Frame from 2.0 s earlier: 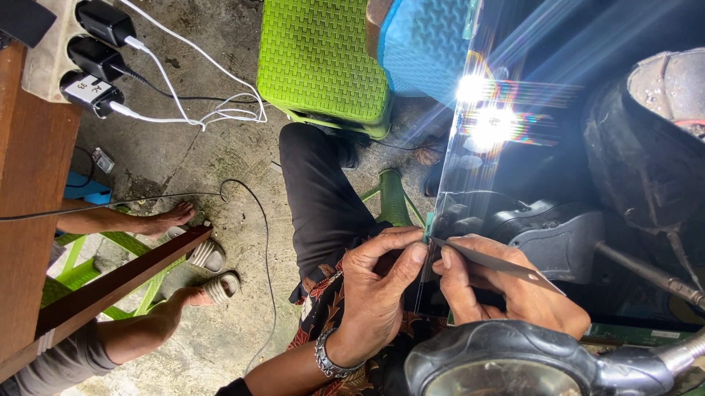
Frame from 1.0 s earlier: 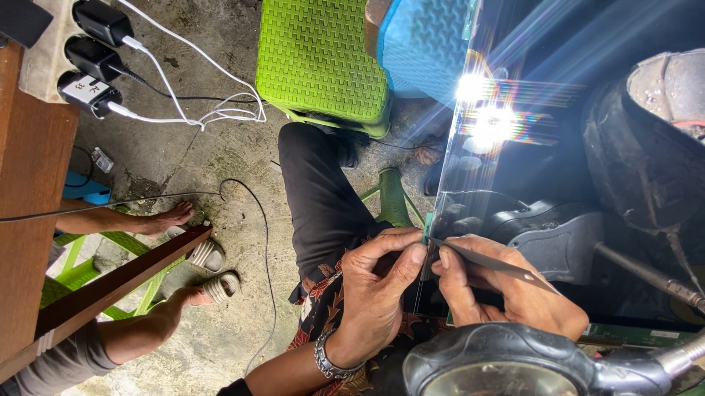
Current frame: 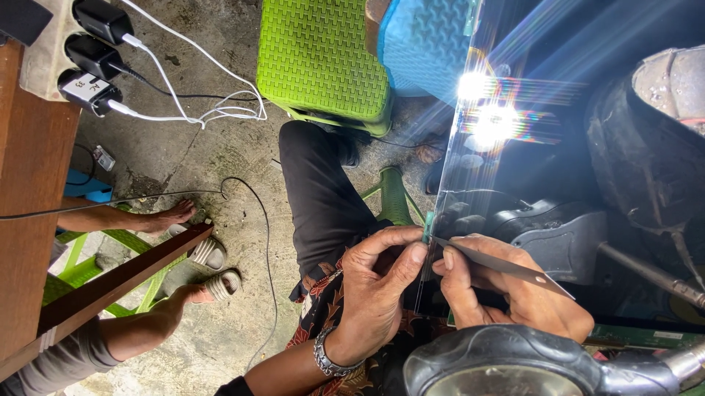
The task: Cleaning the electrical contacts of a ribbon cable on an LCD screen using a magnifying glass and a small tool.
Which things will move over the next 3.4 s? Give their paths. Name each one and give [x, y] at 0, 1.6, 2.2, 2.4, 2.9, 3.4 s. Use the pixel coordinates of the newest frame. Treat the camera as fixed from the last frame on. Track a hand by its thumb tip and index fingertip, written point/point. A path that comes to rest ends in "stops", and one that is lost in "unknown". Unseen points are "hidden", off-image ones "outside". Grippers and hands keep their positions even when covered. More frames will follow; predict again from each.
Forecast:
thin metal blade tool: [507, 267] hidden outside outside outside hidden
magnifying glass with gooseneck stand: [593, 367] [593, 367] [593, 367] [585, 374] outside outside
left hand: [423, 250]/[424, 236] [411, 260]/[421, 234] [388, 323]/[385, 258] outside outside outside
right hand: [447, 249]/[455, 236] [450, 309]/[472, 288] [621, 363]/[640, 366] [643, 361]/[656, 360] [633, 334]/[654, 332] [592, 292]/[606, 292]

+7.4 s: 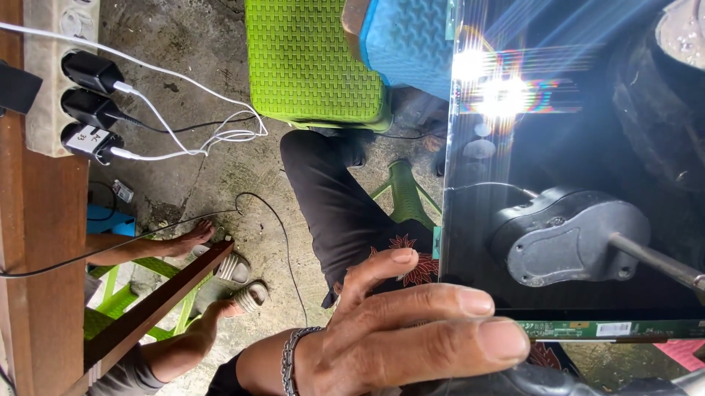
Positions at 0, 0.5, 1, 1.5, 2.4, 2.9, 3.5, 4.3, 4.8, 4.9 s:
thin metal blade tool: hidden hidden hidden [495, 316] [476, 310] [476, 315] [507, 317] [500, 309] stops
magnifying glass with gooseneck stand: [589, 247] [573, 244] stops
left hand: [455, 393]/[489, 334] [358, 376]/[411, 321] [431, 285]/[422, 243] [427, 276]/[424, 257] [423, 268]/[424, 257] stops

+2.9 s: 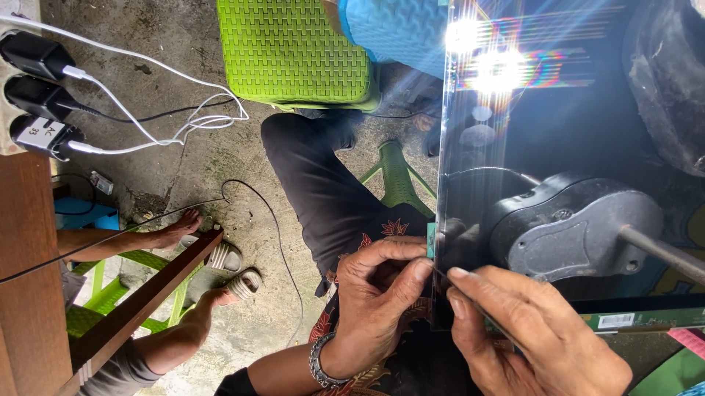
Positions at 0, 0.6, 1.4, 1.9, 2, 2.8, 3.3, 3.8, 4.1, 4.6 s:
thin metal blade tool: [490, 320] [527, 323] [516, 312] stops
right hand: [459, 294]/[456, 270] [460, 280]/[463, 272] [463, 267]/[460, 258] stops

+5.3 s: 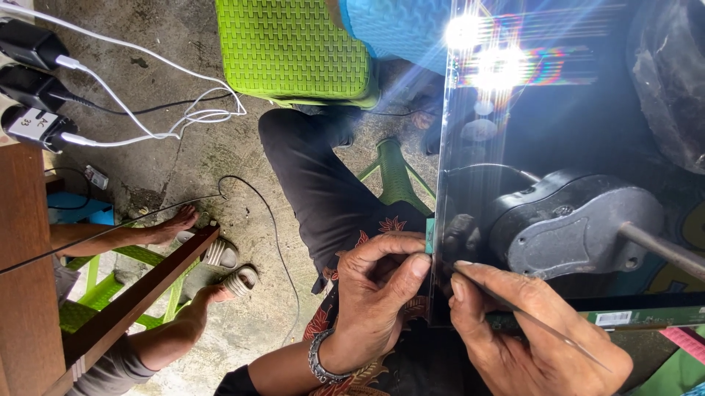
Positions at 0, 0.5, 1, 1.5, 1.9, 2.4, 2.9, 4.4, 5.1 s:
thin metal blade tool: [527, 315] [515, 311] [512, 309] [510, 309] stops
right hand: [459, 276]/[469, 278] [457, 271]/[463, 270] [454, 269]/[462, 263] stops

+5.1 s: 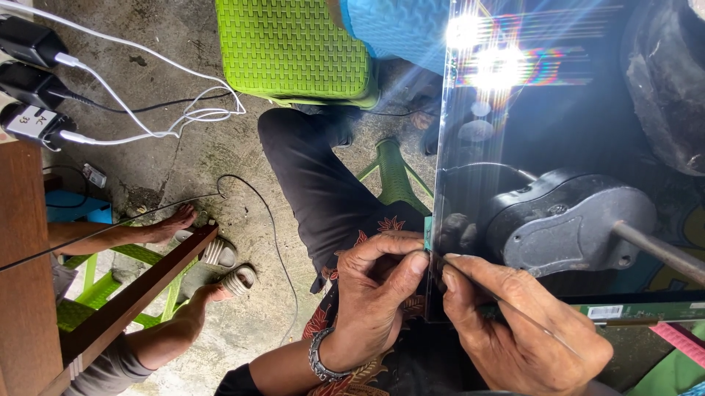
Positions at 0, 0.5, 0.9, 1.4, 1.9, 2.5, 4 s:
thin metal blade tool: [507, 304] [508, 305] [516, 305] [507, 304] [508, 304] [508, 306] [527, 316]
right hand: [453, 266]/[461, 263] [455, 263]/[461, 260] [456, 269]/[462, 264] [454, 267]/[460, 261] [454, 267]/[461, 267] [454, 268]/[462, 263] [456, 287]/[475, 276]

